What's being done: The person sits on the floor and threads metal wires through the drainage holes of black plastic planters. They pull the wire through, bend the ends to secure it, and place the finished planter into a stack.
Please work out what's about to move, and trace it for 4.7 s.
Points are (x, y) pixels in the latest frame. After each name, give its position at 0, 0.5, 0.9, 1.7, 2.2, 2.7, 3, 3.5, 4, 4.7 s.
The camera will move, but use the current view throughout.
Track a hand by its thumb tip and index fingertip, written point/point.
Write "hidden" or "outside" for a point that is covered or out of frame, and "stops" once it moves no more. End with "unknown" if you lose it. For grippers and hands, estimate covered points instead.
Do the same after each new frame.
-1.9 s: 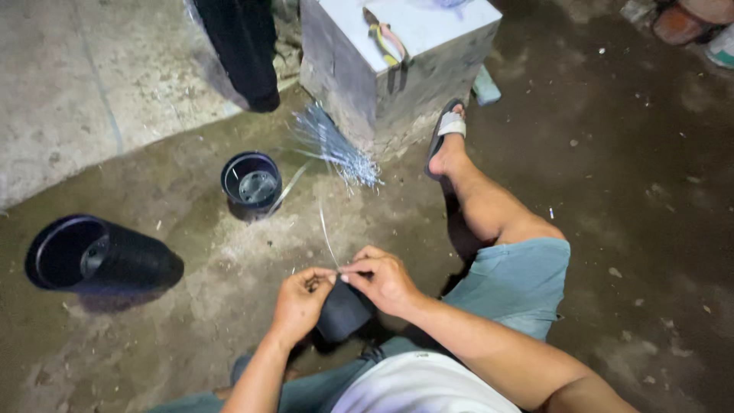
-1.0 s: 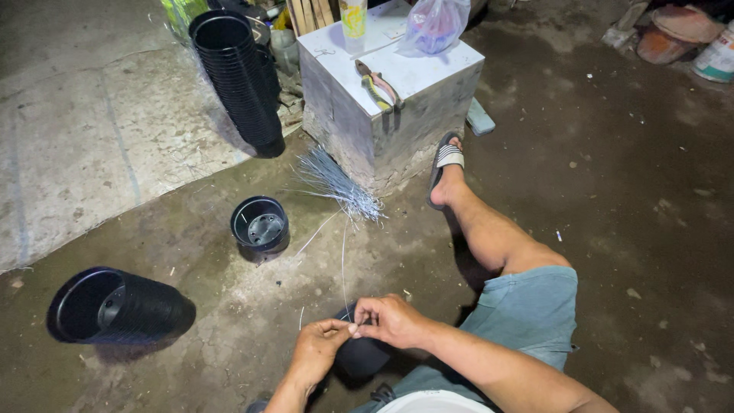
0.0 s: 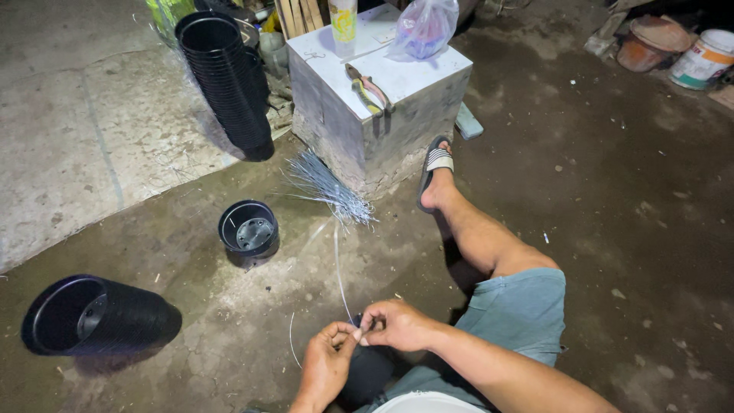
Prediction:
black plastic planter: (367, 369) (363, 373) (369, 380) (375, 377) (368, 361) (323, 321) (317, 318) (311, 308) (316, 306) (244, 334)
metal wire hanger: (337, 264) (329, 260) (336, 261) (360, 263) (362, 256) (292, 289) (288, 279) (305, 288) (314, 286) (296, 289)
left hand: (358, 334)/(359, 338) (349, 330)/(350, 332) (360, 336)/(358, 338) (368, 341)/(365, 338) (370, 326)/(366, 324) (288, 278)/(263, 266) (274, 279)/(268, 273) (286, 280)/(286, 277) (295, 281)/(299, 278) (295, 288)/(296, 281)
right hand: (363, 344)/(366, 333) (362, 344)/(363, 340) (361, 356)/(372, 349) (373, 364)/(373, 352) (376, 352)/(377, 345) (354, 347)/(354, 342) (344, 341)/(349, 337) (341, 338)/(340, 331) (341, 337)/(341, 331) (355, 325)/(344, 307)

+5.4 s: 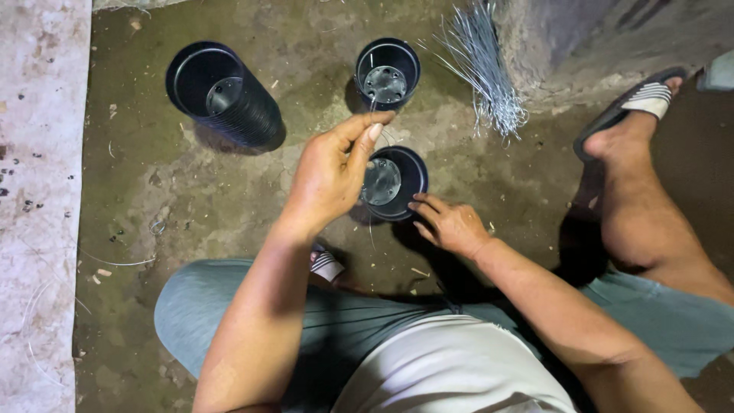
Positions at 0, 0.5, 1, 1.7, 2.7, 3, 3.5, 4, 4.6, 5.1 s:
black plastic planter: (392, 184) (385, 180) (393, 168) (391, 68) stops
metal wire hanger: (374, 112) (370, 108) (364, 76) hidden hidden hidden hidden hidden hidden hidden
metal wire hanger: hidden hidden hidden hidden (476, 112) (469, 124) (476, 157) (430, 131) (400, 113) (381, 126)
left hand: (376, 129)/(387, 115) (367, 123)/(375, 111) (363, 113)/(326, 49) (333, 91)/(282, 28) (357, 120)/(332, 71) (363, 124)/(347, 79) (394, 161)/(393, 130) (445, 194)/(446, 179) (437, 180)/(445, 169) (414, 160)/(423, 161)
right hand: (420, 226)/(414, 207) (409, 220)/(402, 210) (414, 210)/(400, 197) (393, 105)/(395, 101) (470, 141)/(473, 138) (470, 154)/(470, 153) (483, 179)/(485, 186) (444, 220)/(440, 224) (447, 214)/(448, 224) (452, 222)/(451, 222)

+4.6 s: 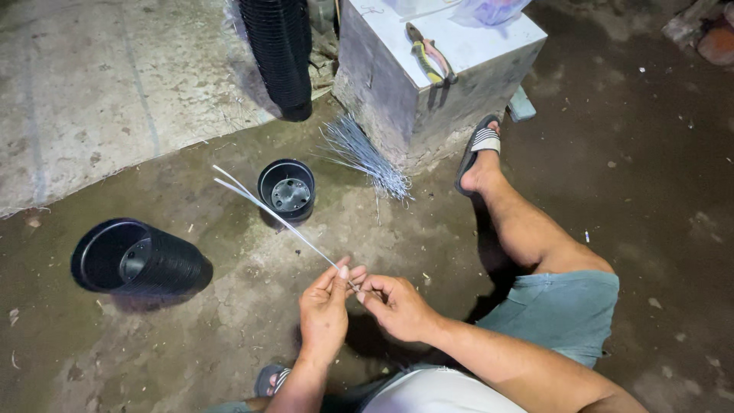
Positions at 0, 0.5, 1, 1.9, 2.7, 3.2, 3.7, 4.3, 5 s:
metal wire hanger: (292, 229) (279, 246) (312, 276) (335, 315) (347, 300) (345, 241) (347, 233) (355, 240) (339, 311)
left hand: (344, 270)/(349, 258) (318, 262)/(328, 259) (268, 248)/(277, 239) (325, 258)/(336, 254) (351, 249)/(361, 245) (342, 247)/(349, 243) (344, 247)/(351, 243) (351, 253)/(354, 247) (331, 246)/(333, 230)
right hand: (362, 296)/(367, 304) (368, 301)/(367, 302) (389, 325)/(392, 325) (385, 276)/(376, 266) (350, 231)/(349, 230) (350, 229)/(345, 225) (367, 236)/(345, 209) (358, 248)/(352, 235) (332, 230)/(339, 224)

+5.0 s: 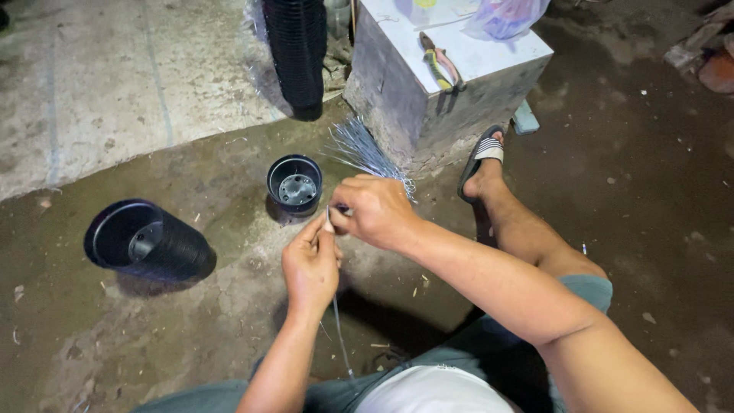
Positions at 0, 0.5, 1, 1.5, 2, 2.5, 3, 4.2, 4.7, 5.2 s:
metal wire hanger: (335, 293) (352, 249) (363, 304) (366, 277) (348, 266) (337, 258) (328, 261) (297, 230) (308, 226) (309, 225)
left hand: (330, 230)/(333, 215) (351, 264)/(358, 259) (351, 265)/(357, 266) (367, 269)/(368, 263) (333, 236)/(333, 230) (320, 233)/(321, 225) (303, 228)/(306, 219) (287, 222)/(287, 210) (304, 227)/(301, 215) (306, 229)/(304, 219)
right hand: (333, 212)/(341, 206) (394, 201)/(385, 164) (372, 307)/(367, 300) (377, 251)/(371, 247) (348, 254)/(346, 253) (344, 246)/(346, 252) (336, 260)/(332, 256) (342, 248)/(341, 235) (334, 238)/(340, 235) (341, 231)/(347, 231)

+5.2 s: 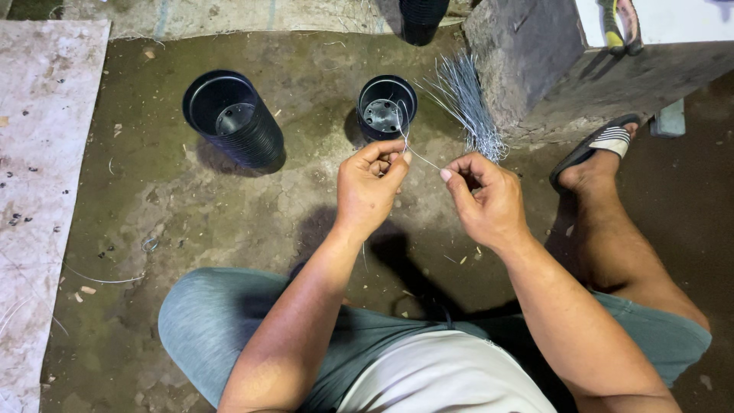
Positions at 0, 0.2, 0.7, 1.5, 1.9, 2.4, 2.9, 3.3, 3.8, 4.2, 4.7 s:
metal wire hanger: (413, 155) (413, 155) (413, 150) (420, 156) (418, 153) (417, 168) (419, 170) (421, 189) (427, 190) (432, 168) (484, 164)
left hand: (408, 158)/(408, 147) (410, 160)/(407, 147) (409, 159)/(407, 147) (416, 165)/(416, 150) (410, 158)/(411, 143) (405, 153)/(407, 152) (380, 142)/(388, 134) (367, 135)/(371, 129) (400, 152)/(403, 146) (415, 171)/(412, 150) (250, 139)/(242, 131)
right hand: (446, 172)/(451, 175) (447, 174)/(453, 176) (449, 177)/(452, 179) (453, 178)/(451, 184) (445, 182)/(445, 184) (441, 188)/(446, 185) (461, 207)/(466, 201) (475, 238)/(477, 225) (465, 247)/(462, 234) (460, 244)/(460, 236) (459, 245)/(457, 234)

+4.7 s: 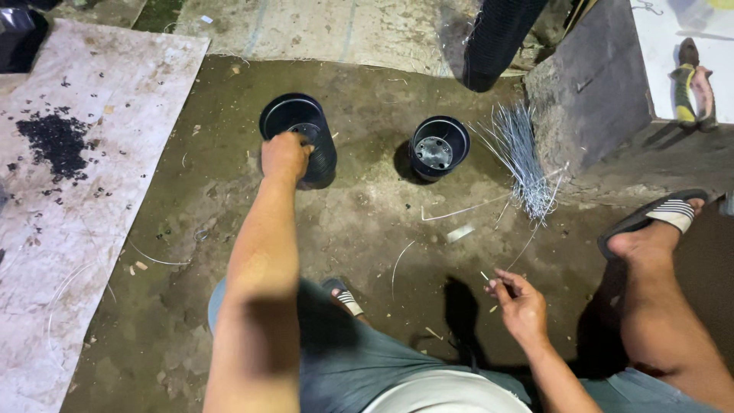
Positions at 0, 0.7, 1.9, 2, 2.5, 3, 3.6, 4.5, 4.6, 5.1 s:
metal wire hanger: (533, 206) (510, 198) (594, 133) (587, 134) (539, 135) (527, 138) (495, 137) (499, 150) (500, 150) (483, 155)
black plastic planter: (292, 122) (292, 119) (439, 222) (457, 245) (462, 244) (462, 245) (462, 246) (466, 264) (468, 262) (473, 261)
left hand: (313, 148)/(308, 141) (320, 134)/(318, 131) (440, 199)/(440, 194) (454, 221)/(454, 218) (469, 236)/(469, 231) (472, 243)/(473, 237) (480, 255)/(483, 248) (485, 261)/(484, 258) (482, 266)/(480, 262) (481, 274)/(480, 270)
right hand: (495, 283)/(495, 272) (479, 289)/(477, 277) (518, 244)/(522, 227) (513, 246)/(517, 228) (494, 251)/(497, 233) (493, 254)/(495, 236) (489, 258)/(492, 236) (483, 269)/(486, 265) (484, 270)/(490, 266) (486, 281)/(493, 270)

